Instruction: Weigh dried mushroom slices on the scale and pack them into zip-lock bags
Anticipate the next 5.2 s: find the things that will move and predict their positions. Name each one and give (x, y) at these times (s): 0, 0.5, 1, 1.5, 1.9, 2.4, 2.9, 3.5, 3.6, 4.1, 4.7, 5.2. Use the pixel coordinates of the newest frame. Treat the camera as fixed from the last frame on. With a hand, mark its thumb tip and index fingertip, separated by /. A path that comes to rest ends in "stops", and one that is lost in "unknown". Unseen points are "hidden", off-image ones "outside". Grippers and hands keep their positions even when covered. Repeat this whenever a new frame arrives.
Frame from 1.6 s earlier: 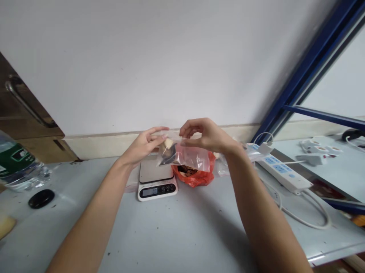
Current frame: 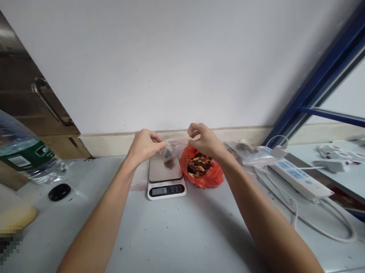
clear zip-lock bag: (174, 152) (194, 135) (200, 132) (203, 148) (202, 140) (168, 141) (115, 178) (124, 179) (126, 178) (135, 173) stops
left hand: (164, 146)/(166, 150) (173, 129)/(171, 121) (184, 131)/(177, 128) (200, 135)/(201, 133) (194, 128)/(192, 125) (152, 137)/(147, 134) (117, 157)/(106, 165) (142, 174)/(144, 162) (144, 173)/(144, 161) (166, 152)/(168, 151) (188, 155)/(190, 146) (193, 158)/(200, 152)
right hand: (189, 145)/(187, 143) (189, 148)/(186, 117) (219, 154)/(210, 151) (213, 154)/(213, 143) (207, 147)/(205, 149) (187, 138)/(188, 123) (125, 174)/(122, 178) (137, 192)/(132, 197) (139, 197)/(133, 203) (202, 159)/(197, 164) (215, 154)/(209, 153) (226, 137)/(218, 130)

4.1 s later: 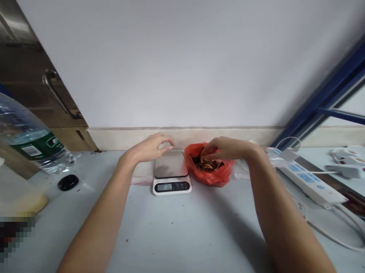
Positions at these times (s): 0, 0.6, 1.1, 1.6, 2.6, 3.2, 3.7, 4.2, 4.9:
clear zip-lock bag: hidden hidden hidden (255, 148) (195, 136) (185, 152) (184, 151) (192, 141) (207, 139)
left hand: (173, 148)/(174, 147) (195, 152)/(196, 143) (200, 156)/(207, 149) (216, 158)/(218, 161) (180, 121)/(173, 128) (190, 148)/(184, 153) (182, 150)/(182, 157) (191, 138)/(191, 143) (198, 127)/(190, 126)
right hand: (209, 157)/(203, 162) (222, 152)/(216, 151) (235, 136)/(226, 128) (254, 139)/(253, 139) (208, 141)/(215, 144) (188, 151)/(195, 152) (189, 151)/(197, 153) (195, 149)/(187, 148) (229, 151)/(232, 155)

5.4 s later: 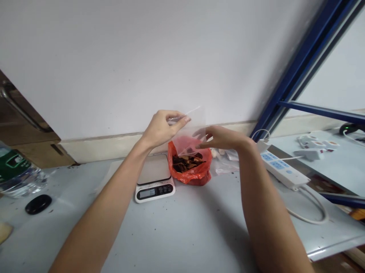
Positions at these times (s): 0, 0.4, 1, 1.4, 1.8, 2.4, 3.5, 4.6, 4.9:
clear zip-lock bag: (188, 132) (172, 131) (106, 183) (110, 183) (114, 183) (114, 177) stops
clear zip-lock bag: hidden hidden hidden hidden hidden hidden (185, 145) (161, 159) (162, 158)
left hand: (192, 118)/(189, 122) (161, 129)/(157, 128) (101, 165)/(97, 169) (111, 171)/(119, 170) (130, 181)/(135, 165) (155, 157)/(158, 152) (175, 131)/(174, 136) (169, 159)/(166, 167) (166, 158)/(164, 167)
right hand: (194, 149)/(192, 141) (186, 132)/(192, 131) (114, 179)/(112, 183) (124, 196)/(111, 199) (126, 197)/(121, 202) (201, 135)/(196, 131) (189, 133)/(187, 133) (164, 156)/(173, 157) (163, 157)/(173, 157)

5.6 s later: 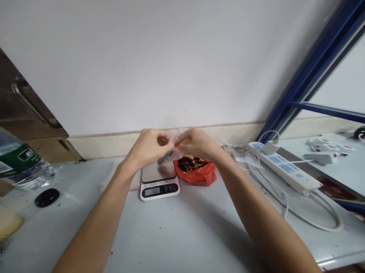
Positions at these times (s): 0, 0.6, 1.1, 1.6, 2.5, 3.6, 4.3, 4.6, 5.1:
clear zip-lock bag: (173, 147) (190, 132) (197, 136) (190, 126) (114, 177) (127, 177) (125, 174) stops
clear zip-lock bag: hidden hidden hidden hidden hidden hidden (235, 153) (234, 153) (200, 134)
left hand: (171, 143)/(170, 151) (169, 129)/(165, 121) (187, 125)/(185, 125) (176, 114)/(176, 114) (106, 159)/(105, 162) (143, 165)/(143, 150) (199, 158)/(202, 161) (198, 157)/(202, 159) (190, 138)/(184, 116)
right hand: (184, 147)/(177, 149) (200, 145)/(188, 120) (210, 153)/(215, 152) (196, 144)/(196, 144) (118, 193)/(123, 193) (159, 164)/(151, 165) (239, 154)/(240, 153) (232, 155)/(236, 155) (218, 126)/(219, 119)

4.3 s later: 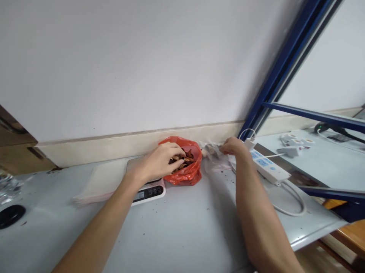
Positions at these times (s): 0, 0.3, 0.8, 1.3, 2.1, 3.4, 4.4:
clear zip-lock bag: (218, 152) (218, 152) (179, 137) (140, 147) (140, 165) (160, 136) (152, 137)
left hand: (182, 160)/(186, 162) (181, 159)/(185, 160) (171, 140)/(166, 118) (135, 131)/(131, 116) (153, 163)/(148, 171) (147, 128)/(145, 124) (141, 125)/(139, 128)
right hand: (222, 153)/(223, 152) (216, 154)/(219, 154) (199, 127)/(199, 121) (160, 151)/(170, 154) (148, 162)/(162, 161) (178, 147)/(170, 130) (172, 142)/(174, 142)

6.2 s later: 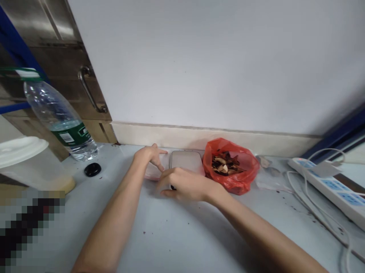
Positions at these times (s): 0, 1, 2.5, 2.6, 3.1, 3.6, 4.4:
clear zip-lock bag: (156, 167) (174, 166) (174, 166) (174, 166) (174, 166) hidden hidden
clear zip-lock bag: (271, 174) (276, 170) (214, 154) (214, 154) (215, 156) (214, 154) (233, 140)
left hand: (163, 175)/(167, 153) (237, 165)/(239, 166) (216, 152)/(208, 155) (216, 157)/(208, 163) (207, 157)/(208, 165) (213, 143)/(212, 151) (222, 121)/(213, 122)
right hand: (164, 192)/(156, 195) (269, 164)/(262, 158) (214, 152)/(219, 156) (213, 153)/(217, 156) (216, 156)/(223, 159) (222, 150)/(215, 153) (256, 157)/(248, 157)

